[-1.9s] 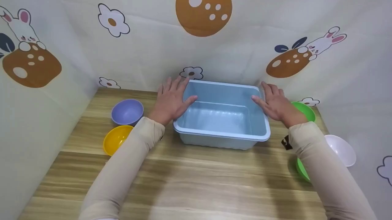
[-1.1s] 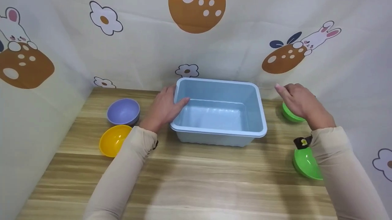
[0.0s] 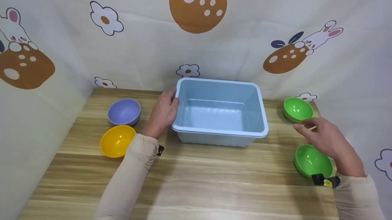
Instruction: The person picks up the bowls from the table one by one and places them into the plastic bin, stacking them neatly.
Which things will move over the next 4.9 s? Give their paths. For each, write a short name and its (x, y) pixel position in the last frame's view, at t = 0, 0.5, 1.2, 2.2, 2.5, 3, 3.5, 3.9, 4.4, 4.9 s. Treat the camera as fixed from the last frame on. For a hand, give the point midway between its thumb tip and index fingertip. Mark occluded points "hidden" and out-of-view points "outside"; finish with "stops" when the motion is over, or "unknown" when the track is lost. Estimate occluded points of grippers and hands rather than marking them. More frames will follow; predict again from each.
green plastic bowl: (313, 162) (313, 162) (311, 161) (305, 157) (302, 156) (301, 155) (301, 151) (303, 139) (302, 120) (296, 112)
right hand: (296, 126) (307, 139) (311, 154) (302, 158) (300, 156) (299, 155) (299, 151) (302, 139) (298, 120) (292, 110)

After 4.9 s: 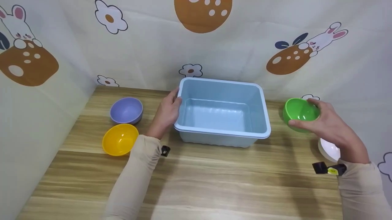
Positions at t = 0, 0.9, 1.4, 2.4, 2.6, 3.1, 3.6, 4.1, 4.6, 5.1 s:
green plastic bowl: (301, 113) (273, 97) (259, 90) (235, 85) (231, 88) (223, 91) (216, 95) (212, 98) (210, 104) (211, 110)
right hand: (295, 112) (270, 96) (255, 90) (230, 88) (227, 91) (219, 94) (213, 98) (210, 102) (208, 106) (210, 111)

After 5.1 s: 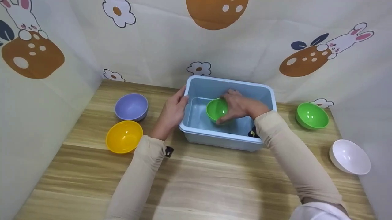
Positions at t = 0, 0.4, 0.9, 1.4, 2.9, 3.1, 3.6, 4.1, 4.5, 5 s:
right hand: (217, 112) (218, 114) (220, 116) (222, 117) (223, 101) (224, 96) (234, 81) (260, 75) (281, 77) (312, 84)

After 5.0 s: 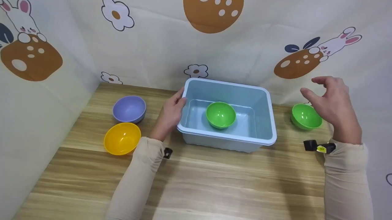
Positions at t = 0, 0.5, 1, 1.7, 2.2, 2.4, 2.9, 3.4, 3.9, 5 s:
white plastic bowl: (343, 154) (343, 154) (343, 154) (343, 154) (343, 154) (339, 152) (336, 152) (333, 150) (333, 147) (339, 126)
right hand: (305, 85) (323, 103) (342, 121) (340, 139) (338, 145) (337, 146) (334, 147) (334, 149) (334, 147) (334, 127)

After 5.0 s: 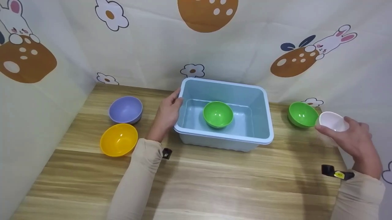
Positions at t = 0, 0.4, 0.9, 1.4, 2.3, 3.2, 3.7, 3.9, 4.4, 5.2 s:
white plastic bowl: (333, 125) (327, 117) (316, 109) (302, 100) (268, 93) (239, 88) (227, 89) (224, 90) (218, 101) (214, 110)
right hand: (331, 125) (325, 116) (313, 107) (298, 98) (262, 91) (233, 89) (221, 91) (218, 92) (212, 102) (209, 113)

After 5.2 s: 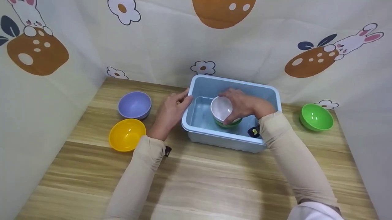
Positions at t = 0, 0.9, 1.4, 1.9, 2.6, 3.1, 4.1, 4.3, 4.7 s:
right hand: (218, 112) (218, 114) (219, 114) (218, 113) (221, 97) (225, 89) (272, 71) (282, 72) (296, 75)

